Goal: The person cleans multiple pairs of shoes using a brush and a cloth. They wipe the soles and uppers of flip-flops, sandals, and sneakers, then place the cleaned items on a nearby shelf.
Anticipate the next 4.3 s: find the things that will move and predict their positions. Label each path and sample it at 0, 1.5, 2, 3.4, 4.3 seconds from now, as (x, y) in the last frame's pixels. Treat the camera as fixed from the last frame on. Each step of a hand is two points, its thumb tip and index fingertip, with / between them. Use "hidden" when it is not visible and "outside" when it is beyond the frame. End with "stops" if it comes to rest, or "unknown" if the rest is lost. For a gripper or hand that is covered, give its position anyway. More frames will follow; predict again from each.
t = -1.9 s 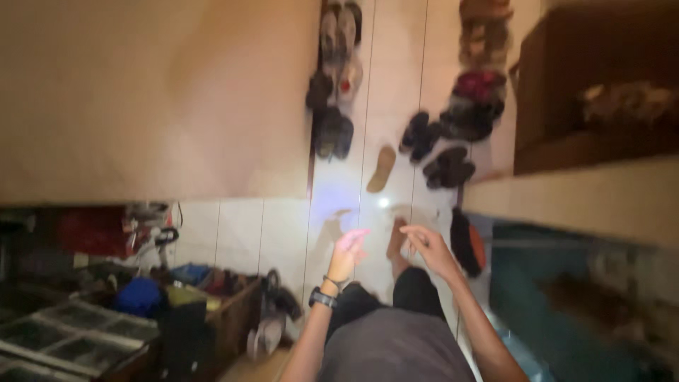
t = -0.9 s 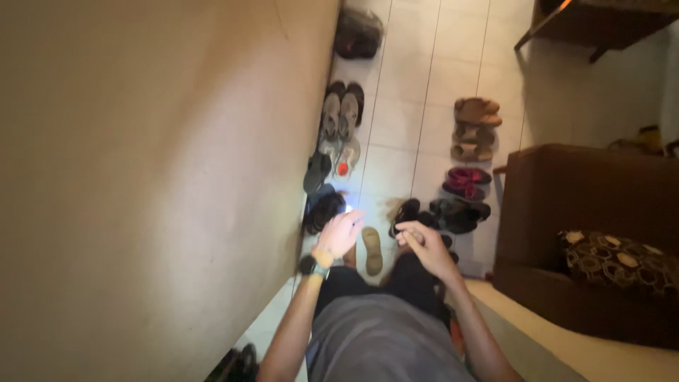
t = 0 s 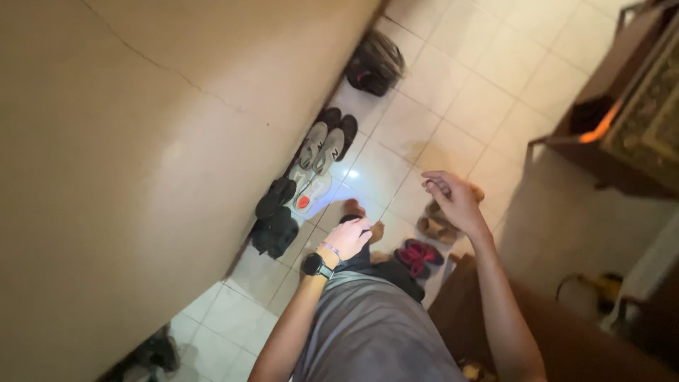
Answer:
light gray sneaker: (312, 144) (312, 144) (312, 144) (309, 153) (307, 160)
light gray sneaker: (330, 150) (330, 150) (330, 150) (328, 161) (321, 164)
left hand: (368, 233)/(369, 226) (412, 146)/(408, 143) (392, 140)/(388, 139) (319, 163)/(310, 162) (331, 151)/(321, 154)
right hand: (429, 185)/(424, 176) (372, 16)/(367, 21) (389, 30)/(384, 33) (343, 118)/(343, 120) (348, 101)/(349, 101)

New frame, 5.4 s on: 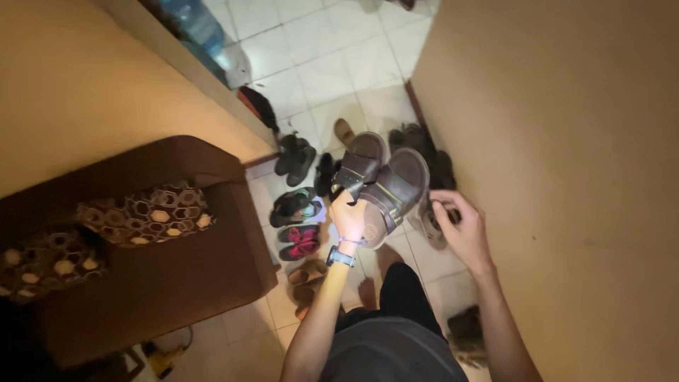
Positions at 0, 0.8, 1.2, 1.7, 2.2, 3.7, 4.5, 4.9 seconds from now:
brown buckled sandal (right foot): (393, 194) (335, 34) outside outside outside outside outside outside
brown buckled sandal (left foot): (358, 170) (297, 39) outside outside outside (140, 7) (109, 18) (108, 25)
left hand: (361, 201)/(357, 196) (317, 53)/(315, 61) outside outside outside outside outside outside
right hand: (436, 207)/(434, 196) (379, 40)/(374, 37) outside outside outside outside outside outside

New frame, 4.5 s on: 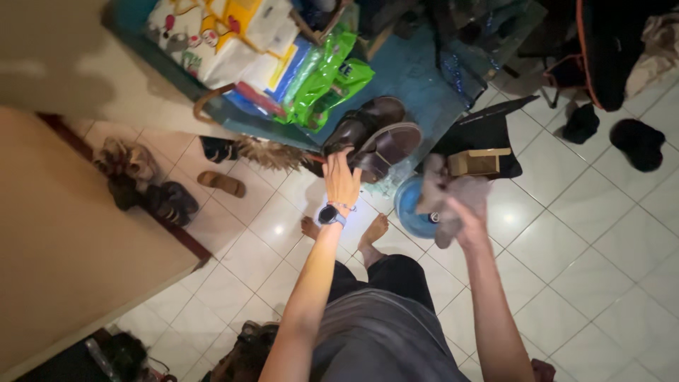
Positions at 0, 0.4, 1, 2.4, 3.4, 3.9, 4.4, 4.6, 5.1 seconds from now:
brown buckled sandal (right foot): (386, 150) (360, 145) (318, 204) (303, 212) (318, 218) (296, 207) (242, 189) (272, 192) (272, 211)
gray-brown cloth: (450, 198) (326, 212) (258, 311) outside (286, 324) outside outside outside outside
left hand: (358, 168)/(351, 148) (316, 197)/(315, 181) (279, 275)/(268, 259) (271, 321)/(249, 312) (278, 286)/(270, 270) (270, 343)/(256, 282) (214, 280)/(251, 244) (244, 281)/(272, 249) (280, 328)/(251, 310)
right hand: (453, 201)/(463, 184) (345, 208)/(332, 181) (321, 264)/(287, 252) (277, 341)/(244, 337) (338, 266)/(312, 251) (299, 322)/(289, 309) (285, 354)/(247, 343) (265, 332)/(241, 322) (289, 354)/(265, 343)

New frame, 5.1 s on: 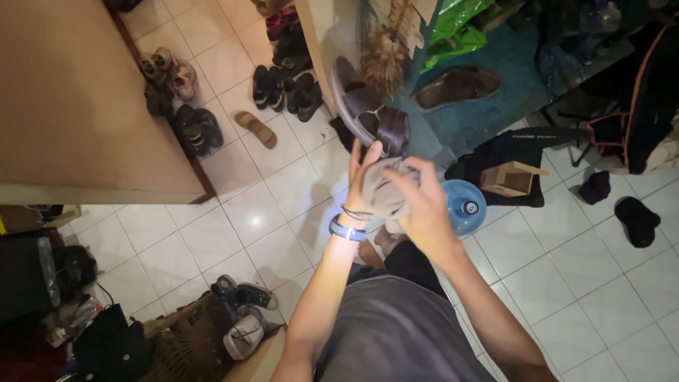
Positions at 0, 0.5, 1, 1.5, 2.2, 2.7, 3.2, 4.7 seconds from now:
brown buckled sandal (right foot): (369, 115) (406, 137) (493, 118) (557, 71) stops
brown buckled sandal (left foot): (457, 87) (457, 87) (457, 87) (460, 88) (452, 95) (485, 65) (472, 77) (537, 45)
gray-brown cloth: (388, 188) (463, 182) (493, 193) (503, 157) (513, 156) (543, 50) (509, 76) (587, 48)
left hand: (398, 176)/(380, 148) (388, 166)/(394, 150) (435, 147)/(452, 155) (447, 115)/(437, 114) (463, 93)/(457, 97) (507, 75)/(488, 70) (491, 84)/(475, 79) (483, 41)/(516, 61)
right hand: (395, 207)/(390, 176) (461, 179)/(478, 162) (483, 184)/(487, 172) (494, 154)/(504, 148) (515, 141)/(520, 132) (527, 65)/(535, 46) (508, 92)/(505, 78) (571, 20)/(570, 10)

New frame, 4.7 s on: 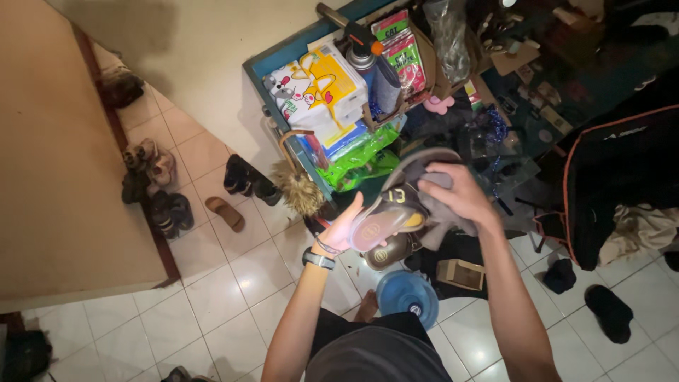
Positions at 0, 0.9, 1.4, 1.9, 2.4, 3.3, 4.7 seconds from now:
brown buckled sandal (left foot): (401, 202) (372, 158) (372, 159) (401, 175) (366, 167) (401, 185) (407, 207)
gray-brown cloth: (443, 207) (390, 235) (388, 223) (410, 216) (387, 235) (435, 244) (437, 220)
left hand: (358, 193)/(394, 206) (354, 203)/(375, 192) (350, 195)/(374, 185) (371, 210)/(394, 202) (352, 200)/(375, 206) (372, 207)/(397, 197) (382, 240)/(385, 222)
right hand: (425, 184)/(428, 172) (384, 199)/(387, 181) (384, 215)/(380, 192) (407, 206)/(415, 184) (388, 246)/(391, 221) (428, 236)/(436, 215) (424, 212)/(431, 192)

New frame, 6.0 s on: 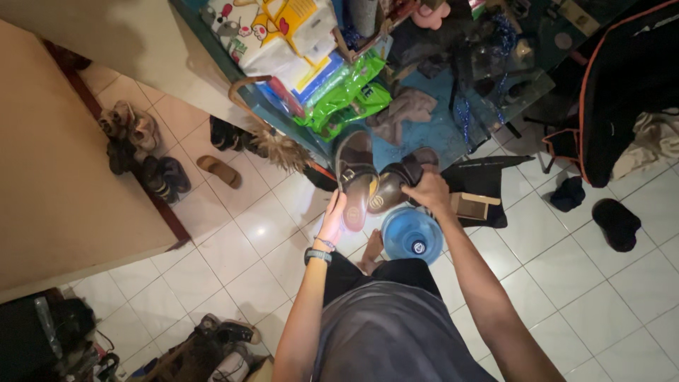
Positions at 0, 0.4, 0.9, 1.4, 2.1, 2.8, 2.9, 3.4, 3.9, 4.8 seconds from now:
brown buckled sandal (right foot): (401, 180) (449, 192) (449, 187) (387, 199) (130, 381) outside outside outside outside outside
brown buckled sandal (left foot): (355, 176) (364, 152) (394, 159) (315, 151) (184, 273) outside outside outside outside outside
left hand: (344, 195)/(346, 184) (364, 184)/(353, 162) (400, 203)/(383, 158) (354, 188)/(342, 164) (213, 284)/(213, 269) outside/(96, 375) outside/(84, 377) outside outside outside
right hand: (403, 188)/(422, 171) (469, 191)/(477, 190) (462, 184)/(459, 188) (406, 194)/(395, 190) (258, 277)/(243, 250) (151, 321)/(145, 316) (133, 327)/(127, 322) (50, 333)/(50, 330) outside outside

